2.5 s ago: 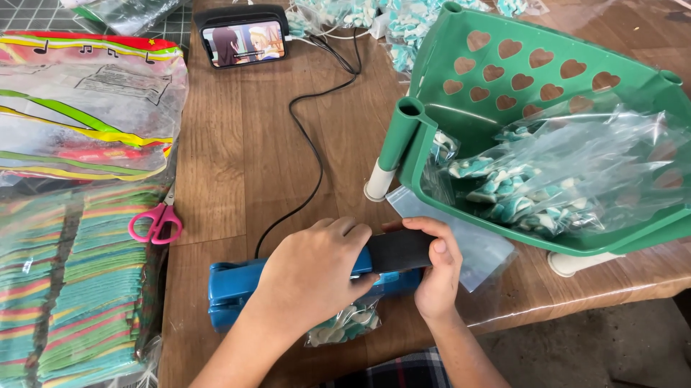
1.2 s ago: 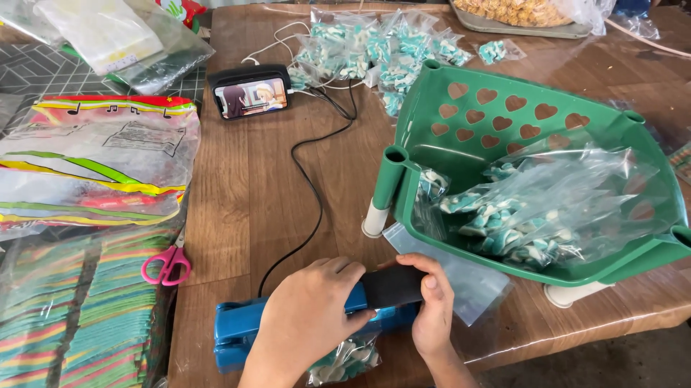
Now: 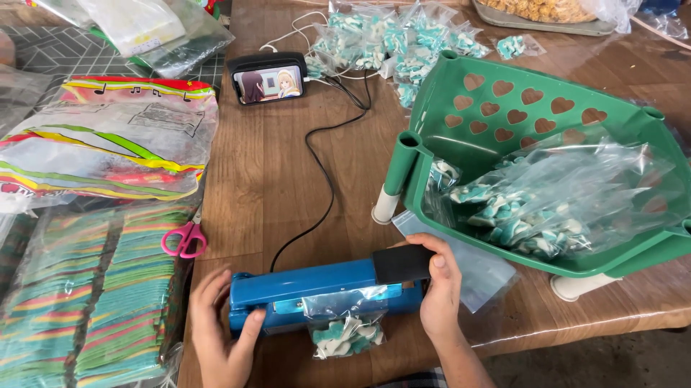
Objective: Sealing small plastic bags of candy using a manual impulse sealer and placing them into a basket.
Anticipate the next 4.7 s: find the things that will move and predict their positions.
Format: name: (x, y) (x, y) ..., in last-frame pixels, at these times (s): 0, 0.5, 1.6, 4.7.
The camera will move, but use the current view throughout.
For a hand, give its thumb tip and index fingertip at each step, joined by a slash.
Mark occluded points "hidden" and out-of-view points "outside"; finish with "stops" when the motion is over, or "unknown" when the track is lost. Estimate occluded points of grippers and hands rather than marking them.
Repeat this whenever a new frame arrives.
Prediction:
left hand: (260, 308)/(234, 272) (255, 310)/(233, 265) (253, 310)/(235, 266) (329, 346)/(332, 347)
right hand: (440, 256)/(408, 241) (442, 245)/(411, 228) (368, 299)/(371, 276) (608, 128)/(606, 131)

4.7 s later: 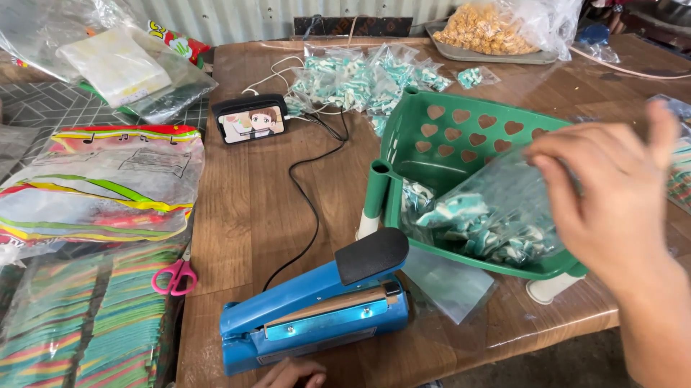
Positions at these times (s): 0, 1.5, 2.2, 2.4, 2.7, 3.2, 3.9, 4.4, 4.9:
small clear bag of teal candy: (483, 196) (371, 373) (342, 326) (344, 328) (344, 347) (337, 344) stops
left hand: (323, 372)/(326, 373) outside (317, 350)/(317, 338) (315, 351)/(315, 332) (309, 346)/(313, 347) (307, 340)/(304, 327) (322, 307)/(329, 305) (308, 302)/(320, 300) (310, 307)/(322, 296)
right hand: (534, 152)/(534, 154) (426, 355)/(393, 349) (374, 331)/(367, 311) (377, 332)/(368, 305) (377, 335)/(374, 331) (338, 325)/(345, 329) (335, 290)/(333, 294) (353, 301)/(355, 295) (355, 285)/(358, 285)

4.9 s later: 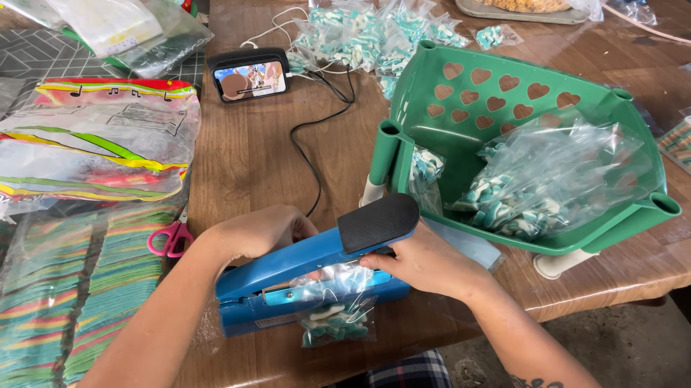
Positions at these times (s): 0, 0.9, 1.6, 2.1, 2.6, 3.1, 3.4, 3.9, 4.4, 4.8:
right hand: (360, 252)/(363, 253) (355, 249)/(361, 250) (365, 254)/(359, 251) (358, 252)/(356, 247) (360, 245)/(357, 240) (359, 246)/(359, 239) (359, 246)/(360, 238) (362, 246)/(360, 238) (363, 248)/(359, 238) (353, 259)/(357, 253)

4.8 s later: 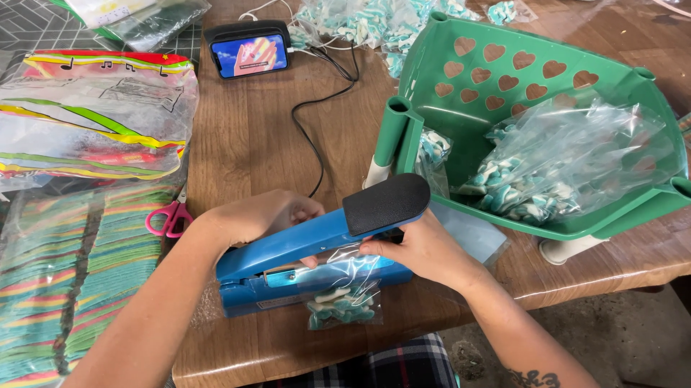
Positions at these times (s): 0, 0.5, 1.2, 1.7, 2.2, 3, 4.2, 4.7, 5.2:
blue impulse sealer: (317, 250) (317, 250) (317, 250) (319, 252) (319, 262) (323, 270) stops
left hand: (316, 268)/(330, 242) (306, 258)/(321, 247) (314, 262)/(325, 248) (318, 246)/(320, 249) (324, 225)/(327, 241) (373, 270)/(363, 229) (370, 265)/(359, 226) stops
right hand: (359, 242)/(362, 236) (363, 237)/(361, 231) (363, 243)/(359, 235) (393, 241)/(380, 167) (421, 201)/(411, 190) (431, 221)/(403, 211) stops

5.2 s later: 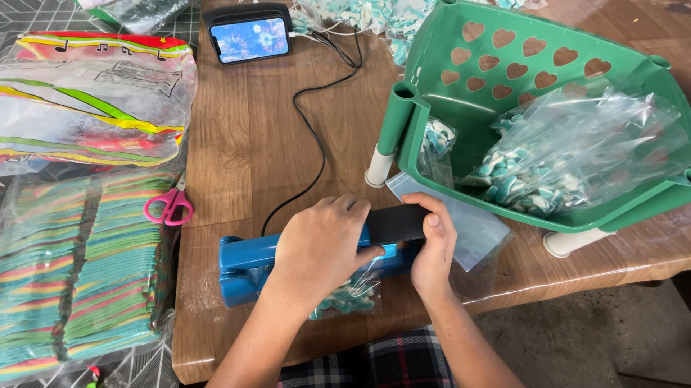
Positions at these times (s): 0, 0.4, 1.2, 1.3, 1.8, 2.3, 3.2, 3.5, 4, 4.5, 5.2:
blue impulse sealer: (322, 255) (322, 255) (323, 255) (323, 254) (326, 254) (327, 249) (330, 246) (320, 242) stops
small clear bag of teal candy: (345, 293) (345, 293) (345, 293) (345, 293) (345, 293) (345, 293) (345, 293) (345, 293) (345, 293) (345, 293) (358, 276)
left hand: (371, 253)/(359, 214) (370, 252)/(359, 213) (369, 253)/(360, 213) (369, 253)/(360, 213) (369, 262)/(361, 188) (261, 263)/(242, 225) (256, 263)/(235, 220) (256, 264)/(231, 219) (256, 264)/(232, 219) (254, 271)/(194, 250) (333, 307)/(323, 282)
right hand: (435, 213)/(405, 197) (436, 213)/(406, 197) (437, 212)/(405, 197) (437, 212)/(406, 197) (434, 214)/(405, 200) (438, 211)/(404, 197) (444, 191)/(401, 176) (350, 277)/(353, 237) (291, 289)/(308, 253) (374, 258)/(386, 229) (374, 230)/(372, 231)

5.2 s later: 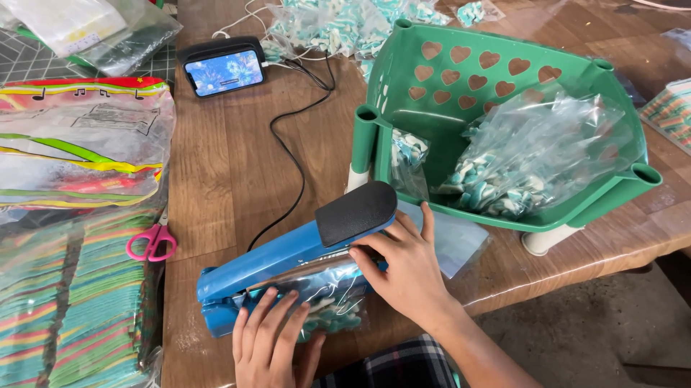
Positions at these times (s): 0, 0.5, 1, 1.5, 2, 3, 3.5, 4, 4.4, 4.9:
small clear bag of teal candy: (329, 302) (325, 309) (355, 360) (378, 353) (363, 355) (365, 345) (486, 374) hidden hidden hidden
left hand: (320, 330)/(308, 306) (342, 343)/(326, 298) (353, 336)/(315, 338) (364, 352)/(387, 339) (335, 312)/(315, 320) (325, 293)/(306, 306) (336, 329)/(326, 331) (340, 349)/(332, 343) (340, 339)/(337, 323) (339, 338)/(334, 330)
right hand: (354, 250)/(353, 250) (352, 307)/(354, 309) (353, 376)/(363, 367) (367, 383)/(381, 379) (384, 378)/(369, 358) (393, 382)/(389, 368) (497, 387)/outside (645, 172)/(658, 180) (541, 102)/(539, 89) (519, 109)/(512, 105)

